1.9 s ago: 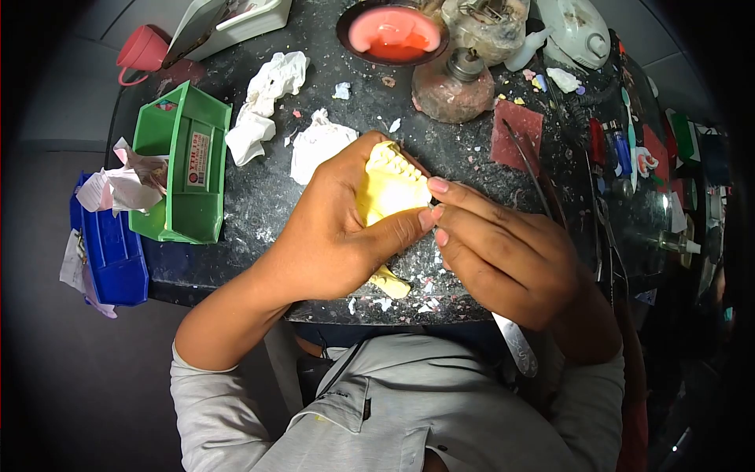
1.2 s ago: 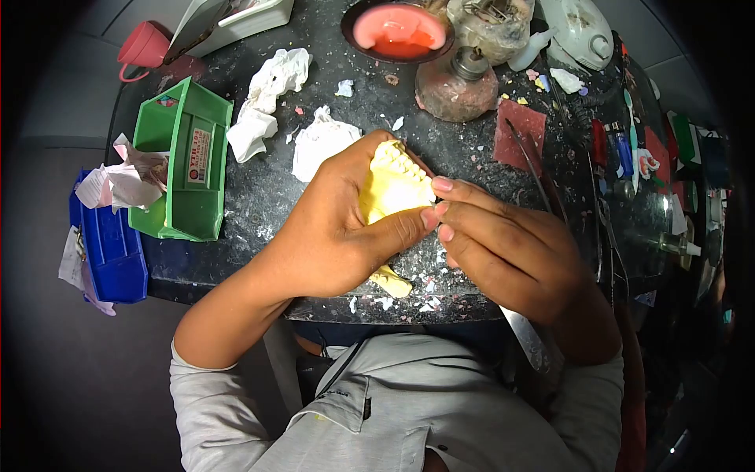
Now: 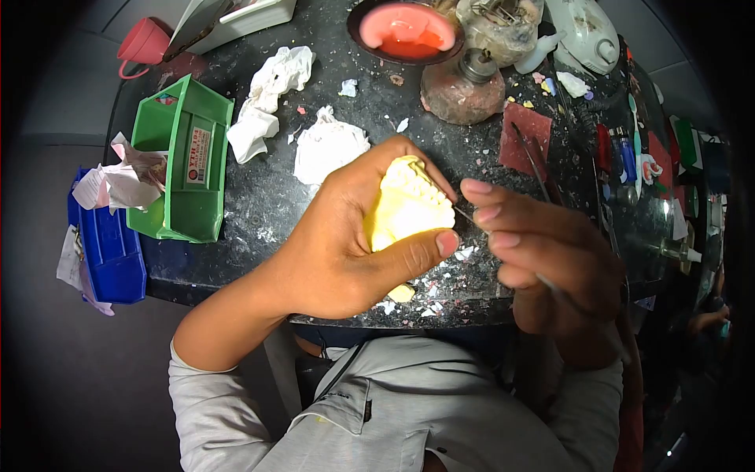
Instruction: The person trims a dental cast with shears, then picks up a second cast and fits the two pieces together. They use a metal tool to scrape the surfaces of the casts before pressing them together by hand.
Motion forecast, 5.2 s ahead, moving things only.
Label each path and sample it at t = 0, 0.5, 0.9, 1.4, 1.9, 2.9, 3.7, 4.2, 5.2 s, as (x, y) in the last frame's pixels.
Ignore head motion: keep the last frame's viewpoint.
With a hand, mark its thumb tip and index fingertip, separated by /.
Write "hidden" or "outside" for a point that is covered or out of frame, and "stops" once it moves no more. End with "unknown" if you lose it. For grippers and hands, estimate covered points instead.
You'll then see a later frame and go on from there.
yellow upper dental cast: (410, 204) (421, 213) (422, 215) (422, 212) (413, 191) (417, 194) (417, 192) (417, 194) (423, 202)
flat-handled metal knife: (549, 284) (546, 246) (549, 244) (580, 224) (574, 211) (561, 196) (569, 200) (573, 200) (573, 212)
left hand: (451, 241)/(441, 203) (460, 255)/(452, 200) (460, 259)/(451, 210) (455, 260)/(456, 186) (459, 261)/(430, 115) (460, 259)/(436, 125) (463, 262)/(438, 124) (462, 266)/(436, 129) (463, 270)/(441, 138)
right hand: (484, 281)/(496, 241) (508, 236)/(493, 216) (509, 230)/(493, 217) (542, 224)/(512, 194) (540, 204)/(508, 185) (523, 187)/(495, 184) (539, 186)/(500, 181) (538, 188)/(503, 179) (539, 194)/(505, 177)

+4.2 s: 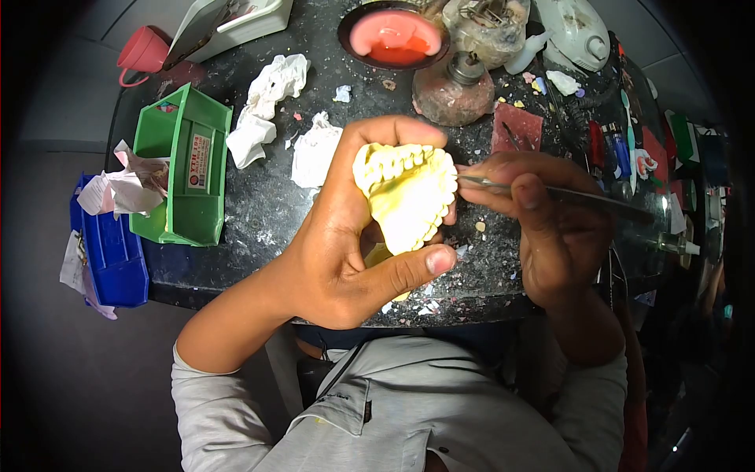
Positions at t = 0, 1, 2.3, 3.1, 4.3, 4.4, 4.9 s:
yellow upper dental cast: (407, 194) (413, 201) (413, 201) (416, 199) (415, 214) (415, 213) (412, 209)
flat-handled metal knife: (559, 194) (559, 205) (556, 196) (564, 204) (566, 220) (564, 217) (555, 216)
left hand: (452, 261)/(423, 131) (455, 266)/(429, 139) (455, 264)/(434, 141) (459, 267)/(437, 141) (453, 266)/(435, 149) stops
right hand: (523, 183)/(490, 177) (525, 189)/(492, 174) (518, 182)/(485, 186) (527, 187)/(496, 183) (544, 209)/(509, 195) (539, 205)/(507, 192) (525, 201)/(497, 186)

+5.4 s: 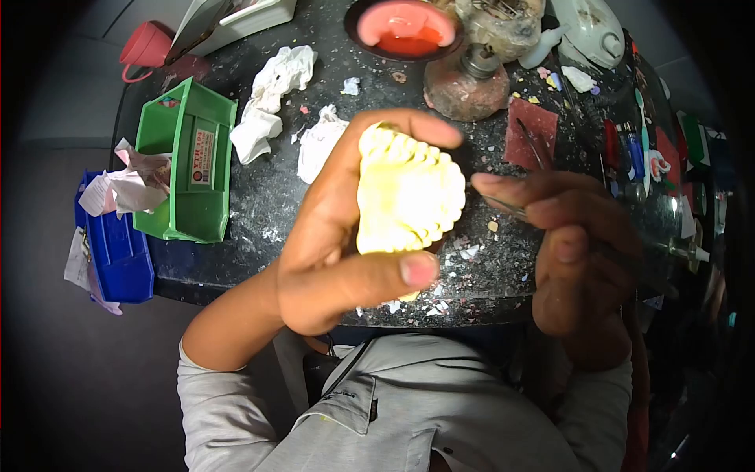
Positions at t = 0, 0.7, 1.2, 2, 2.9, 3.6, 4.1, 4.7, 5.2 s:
yellow upper dental cast: (407, 191) (404, 192) (406, 196) (410, 197) (413, 195) (416, 206) (413, 207) (399, 169) (401, 172)
flat-handled metal knife: (517, 211) (543, 333) (543, 343) (444, 242) (507, 340) (511, 336) (504, 340) (663, 188) (513, 238)
left hand: (446, 271)/(421, 114) (417, 299)/(463, 132) (449, 289)/(461, 133) (452, 280)/(455, 163) (360, 113)/(443, 167) (384, 117)/(450, 193) (394, 121)/(430, 216) (372, 103)/(434, 158) (362, 96)/(435, 159)
right hand: (567, 231)/(534, 203) (488, 304)/(486, 267) (477, 293)/(484, 267) (463, 278)/(470, 265) (452, 273)/(453, 262) (455, 278)/(456, 269) (445, 292)/(450, 271) (627, 200)/(600, 201) (538, 251)/(551, 268)

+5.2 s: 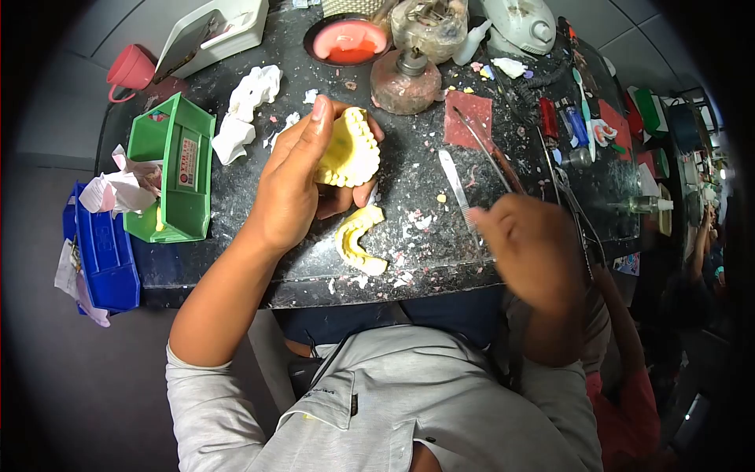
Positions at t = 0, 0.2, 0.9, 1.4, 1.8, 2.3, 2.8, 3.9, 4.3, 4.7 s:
yellow upper dental cast: (350, 149) (346, 150) (341, 153) (347, 137) (346, 163) (345, 157) (356, 159) (361, 170) (360, 166) (367, 170)
thin metal wax carver: (551, 175) (554, 185) (633, 195) (456, 79) (409, 131) (443, 162) (440, 178) (394, 153) stops
left hand: (316, 92)/(378, 139) (297, 89)/(376, 132) (280, 93)/(378, 132) (323, 125)/(364, 92) (298, 110)/(376, 112) (273, 110)/(377, 122) (315, 115)/(385, 125) (334, 125)/(394, 145) (330, 116)/(392, 137) (345, 127)/(395, 144)
right hand: (485, 212)/(502, 228) (564, 214)/(571, 205) (666, 201)/(674, 182) (476, 76)/(459, 63) (424, 143)/(418, 130) (413, 150)/(413, 146) (405, 154)/(404, 151) (411, 176)/(410, 172) (412, 165)/(420, 167) (406, 172)/(409, 168)

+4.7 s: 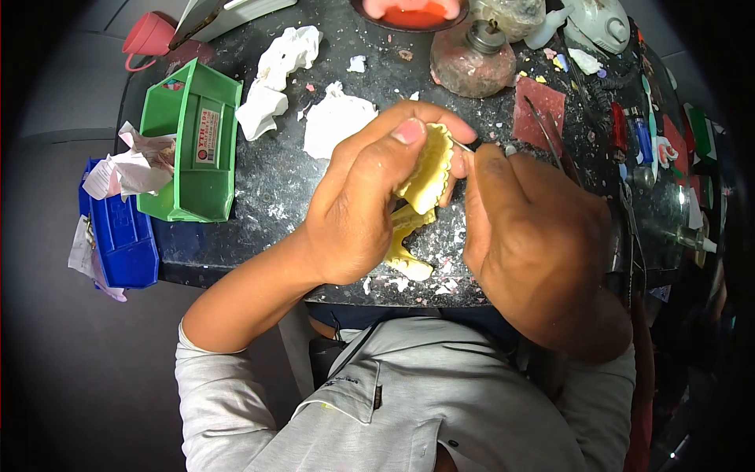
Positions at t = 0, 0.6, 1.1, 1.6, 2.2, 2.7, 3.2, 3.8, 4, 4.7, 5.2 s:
yellow upper dental cast: (427, 168) (431, 176) (425, 174) (430, 170) (428, 169) (372, 127) (337, 158) (318, 181) (319, 182) (362, 170) (335, 180)
thin metal wax carver: (465, 146) (461, 160) (461, 158) (468, 149) (465, 151) hidden (562, 222) (512, 301) (511, 301) (496, 306) (501, 298)
left hand: (406, 112)/(461, 135) (421, 123)/(465, 148) (402, 101)/(464, 146) (374, 73)/(463, 136) (387, 85)/(463, 140) (298, 47)/(440, 83) (164, 95)/(406, 108) (128, 147)/(406, 139) (132, 164)/(408, 140) (224, 70)/(414, 143) (155, 130)/(409, 142)
right hand: (473, 175)/(479, 172) (480, 193)/(483, 190) (484, 176)/(489, 182) (488, 168)/(504, 186) (492, 169)/(489, 169) unknown

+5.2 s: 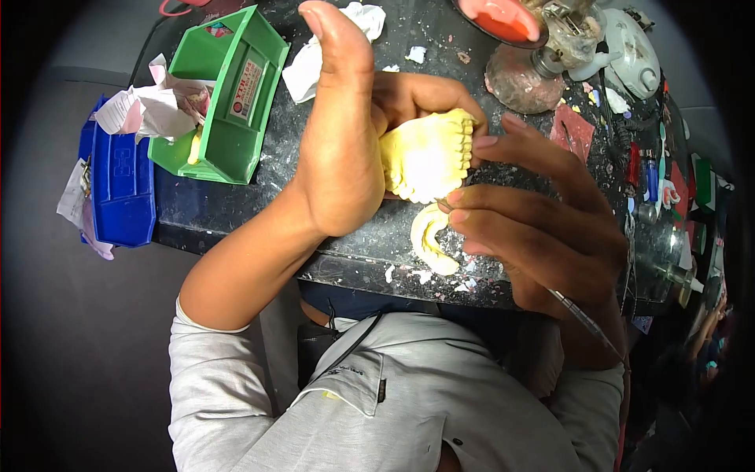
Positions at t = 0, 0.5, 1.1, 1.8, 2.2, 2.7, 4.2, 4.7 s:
yellow upper dental cast: (428, 156) (431, 146) (423, 146) (423, 118) (428, 105) (438, 109) (435, 118) (441, 116)
thin metal wax carver: (552, 293) (539, 287) (552, 298) (571, 243) (589, 216) (580, 222) (588, 219) (610, 185)
left hand: (234, 44)/(484, 139) (276, 3)/(485, 129) (243, 24)/(474, 125) (274, 15)/(480, 106) (297, 146)/(432, 39) (335, 101)/(442, 63) (298, 46)/(443, 77) (313, 59)/(447, 72)
right hand: (468, 237)/(467, 217) (471, 218)/(470, 202) (474, 225)/(481, 214) (501, 191)/(506, 175) (535, 193)/(540, 157) (509, 188)/(510, 163) (510, 183)/(504, 171) (569, 166)/(546, 149)

